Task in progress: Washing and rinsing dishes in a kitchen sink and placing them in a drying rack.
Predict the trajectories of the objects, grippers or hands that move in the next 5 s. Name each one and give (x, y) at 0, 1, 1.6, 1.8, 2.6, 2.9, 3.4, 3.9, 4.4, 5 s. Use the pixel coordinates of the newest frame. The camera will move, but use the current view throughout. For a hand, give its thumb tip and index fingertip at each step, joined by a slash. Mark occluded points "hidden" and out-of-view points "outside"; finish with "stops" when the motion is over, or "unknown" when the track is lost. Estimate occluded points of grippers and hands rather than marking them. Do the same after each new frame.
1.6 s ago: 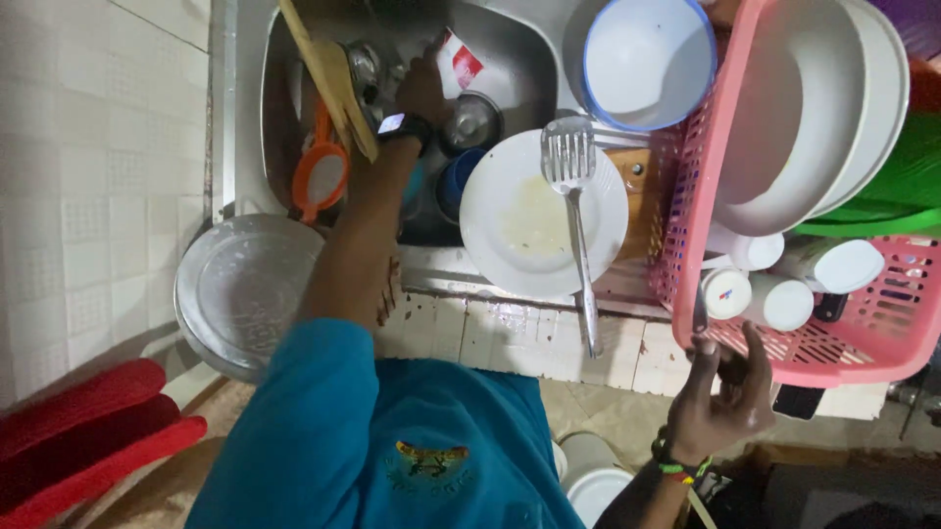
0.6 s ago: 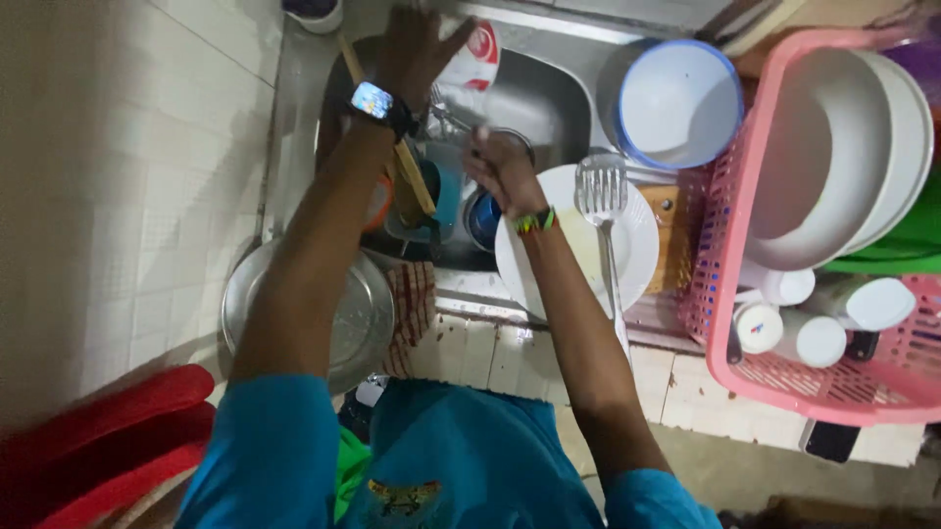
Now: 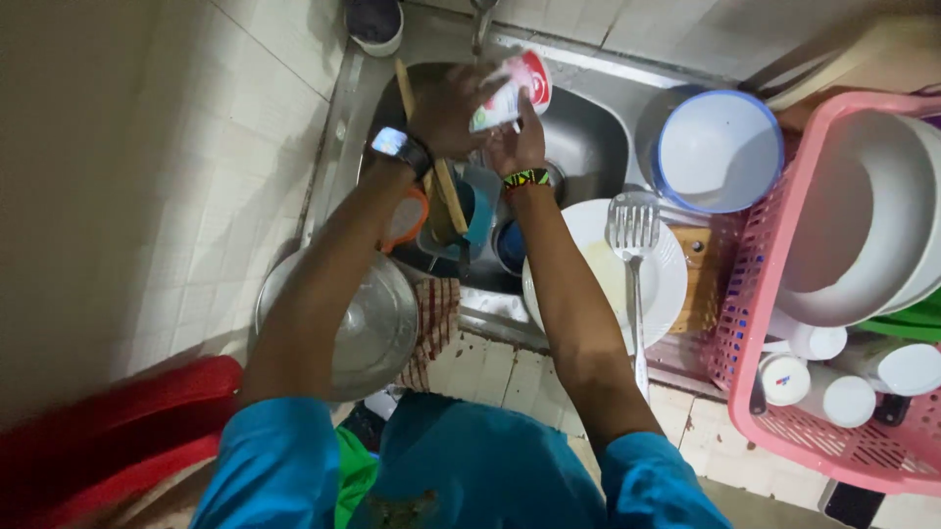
white and red plastic yogurt cup: (512, 88) (496, 87) (486, 97) (499, 113) (499, 104) (501, 115) (494, 124) (502, 125) (495, 100) (489, 98)
left hand: (500, 127)/(508, 77) (472, 92)/(464, 88) (472, 93)/(456, 91) (482, 69)/(485, 71) (483, 59)/(488, 60) (474, 56)/(486, 55) (491, 71)/(488, 76) (494, 57)/(472, 74) (516, 60)/(489, 4) (503, 108)/(477, 32)
right hand: (521, 89)/(510, 102) (486, 82)/(474, 93) (514, 80)/(478, 87) (524, 99)/(482, 107) (493, 136)/(536, 106) (510, 125)/(537, 123) (524, 118)/(516, 149) (495, 153)/(543, 124) (495, 129)/(488, 128) (466, 135)/(519, 96)

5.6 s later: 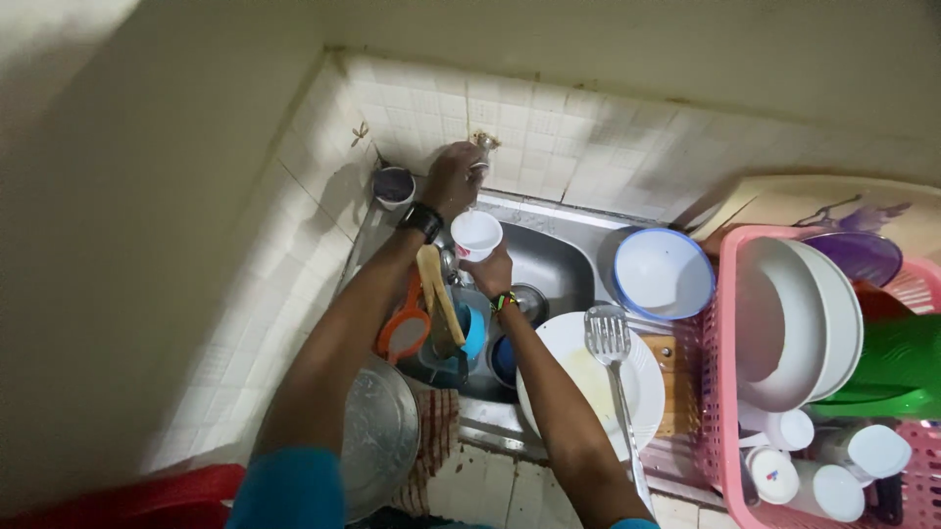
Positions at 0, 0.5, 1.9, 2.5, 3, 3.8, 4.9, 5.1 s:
white and red plastic yogurt cup: (475, 237) (475, 235) (475, 223) (473, 230) (477, 233) (467, 272) (473, 236) (471, 248)
left hand: (486, 169)/(487, 160) (479, 150)/(458, 166) (502, 166)/(488, 152) (493, 175)/(499, 144) (427, 215)/(426, 212) (455, 249)/(450, 236) (463, 239)/(477, 240) (488, 268)/(476, 252)
right hand: (458, 259)/(493, 236) (460, 258)/(489, 239) (452, 242)/(482, 214) (454, 247)/(488, 220) (460, 254)/(492, 234) (471, 274)/(460, 268) (524, 277)/(524, 268) (517, 273)/(502, 276)

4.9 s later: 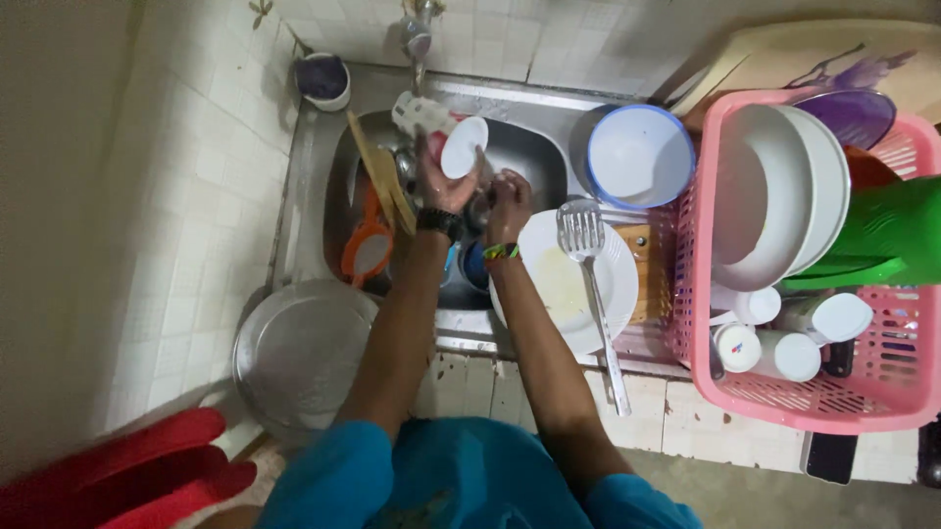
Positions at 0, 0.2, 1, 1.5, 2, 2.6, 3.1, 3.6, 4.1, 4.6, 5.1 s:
white and red plastic yogurt cup: (440, 131) (439, 146) (469, 167) (645, 279) outside (899, 311) (836, 303) stops
dirty white plate: (563, 282) (563, 282) (563, 282) (563, 282) (563, 282) (563, 282) (563, 282) (571, 269) (595, 281) stops
slotted metal spatula: (593, 291) (593, 291) (593, 291) (593, 291) (593, 291) (593, 291) (593, 291) (593, 291) (630, 290) (631, 281) (616, 271)
wooden cutting board: (644, 269) (644, 269) (644, 269) (644, 269) (644, 269) (644, 269) (644, 269) (644, 269) (652, 238) (647, 225) (647, 225)
left hand: (428, 136)/(444, 135) (460, 168)/(445, 150) (466, 183)/(457, 149) (434, 148)/(445, 152) (455, 198)/(471, 186) (443, 202)/(448, 198) (440, 204)/(435, 205) (510, 249)/(513, 227) (527, 267)/(523, 250) (451, 151)/(452, 158) (490, 165)/(483, 172)
right hand: (501, 175)/(500, 164) (493, 171)/(476, 176) (463, 176)/(504, 141) (661, 318)/(718, 274) outside (915, 286)/outside (811, 291)/(918, 310) (672, 319)/(738, 308) (612, 324)/(644, 301) (622, 313)/(637, 300) (623, 338)/(633, 322)

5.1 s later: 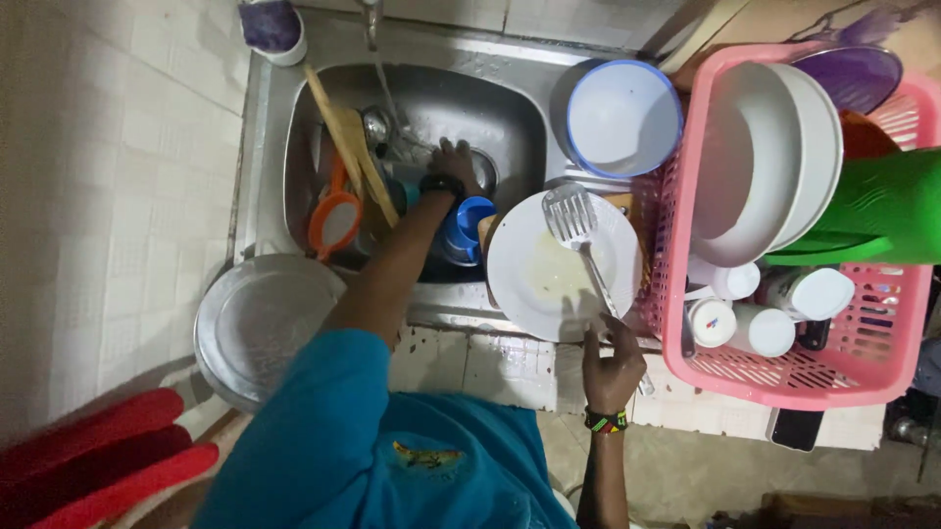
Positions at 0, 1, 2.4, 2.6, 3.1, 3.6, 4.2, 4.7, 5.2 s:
small steel bowl: (472, 169) (415, 98) (401, 95) (390, 102) (391, 75) (378, 93) (394, 91) (389, 86) (400, 117)
left hand: (460, 137)/(453, 145) (439, 134)/(389, 61) (376, 106)/(389, 120) (336, 69)/(378, 88) (369, 75)/(366, 64) (355, 92)/(354, 83) (368, 92)/(365, 85) (400, 114)/(384, 101) (416, 141)/(398, 135)
right hand: (588, 329)/(598, 313) (428, 126)/(455, 112) (441, 114)/(442, 124) (422, 113)/(419, 111) (415, 128)/(401, 112) (381, 117)/(379, 99) (420, 124)/(409, 97) (403, 101)/(399, 67) (407, 112)/(404, 78)

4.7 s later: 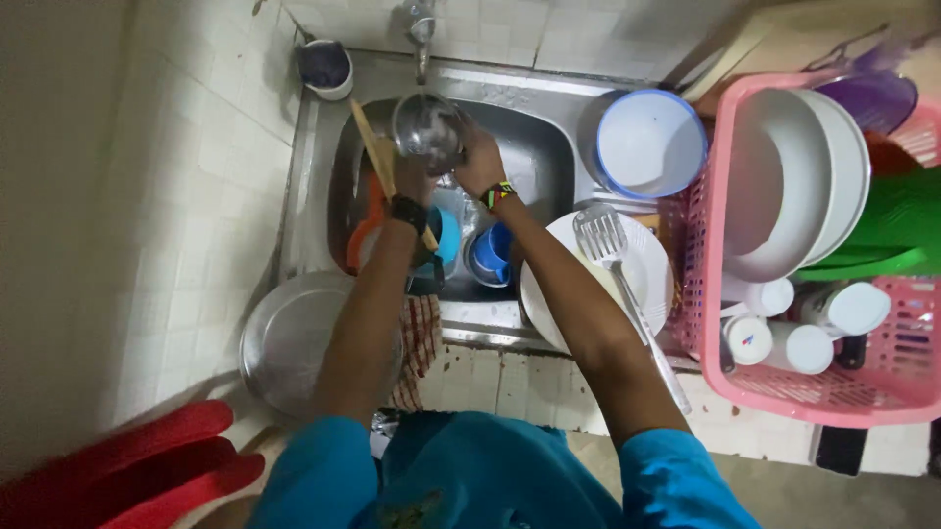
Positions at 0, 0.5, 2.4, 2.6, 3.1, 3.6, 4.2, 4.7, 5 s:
small steel bowl: (428, 129) (440, 159) outside (914, 331) (899, 337) (868, 350) stops
blue plastic mug: (493, 250) (493, 250) (493, 250) (493, 250) (493, 250) (493, 250) (491, 240) (453, 143) (451, 135)
left hand: (433, 154)/(417, 142) (448, 179)/(430, 173) (461, 224)/(447, 232) (441, 241)/(436, 235) (430, 229)/(437, 222) (495, 216)/(489, 217) (484, 230)/(484, 229) (451, 172)/(426, 166) (454, 169)/(430, 130)
right hand: (442, 143)/(439, 113) (446, 153)/(444, 123) (935, 364)/(925, 384) (910, 351)/(896, 392) (888, 390)/(866, 369) (667, 332)/(685, 318) (636, 335)/(646, 317) (578, 316)/(584, 294) (538, 281)/(539, 264)

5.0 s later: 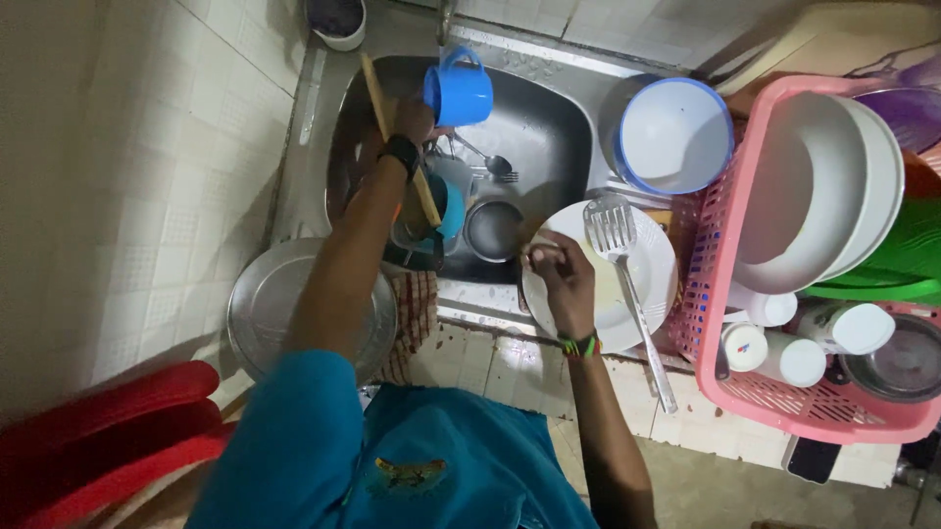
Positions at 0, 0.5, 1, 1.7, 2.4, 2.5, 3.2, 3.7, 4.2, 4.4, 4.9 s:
blue plastic mug: (459, 93) (441, 90) (434, 77) (440, 84) (402, 75) (396, 72) (444, 76) (425, 86) (417, 83) (416, 102) (419, 73)
left hand: (458, 130)/(438, 84) (418, 98)/(425, 100) (411, 92)/(423, 72) (410, 84)/(411, 76) (388, 93)/(395, 94) (385, 88)/(394, 90) (438, 75)/(425, 30) (425, 120)/(408, 46) (387, 133)/(374, 97) (394, 127)/(377, 86) (445, 125)/(445, 93)
right hand: (536, 253)/(539, 235) (467, 128)/(470, 116) (445, 93)/(456, 96) (463, 115)/(461, 104) (439, 83)/(440, 65) (437, 82)/(434, 61) (473, 107)/(482, 84) (415, 123)/(458, 85) (418, 113)/(456, 79) (414, 124)/(455, 92) (436, 90)/(456, 67)

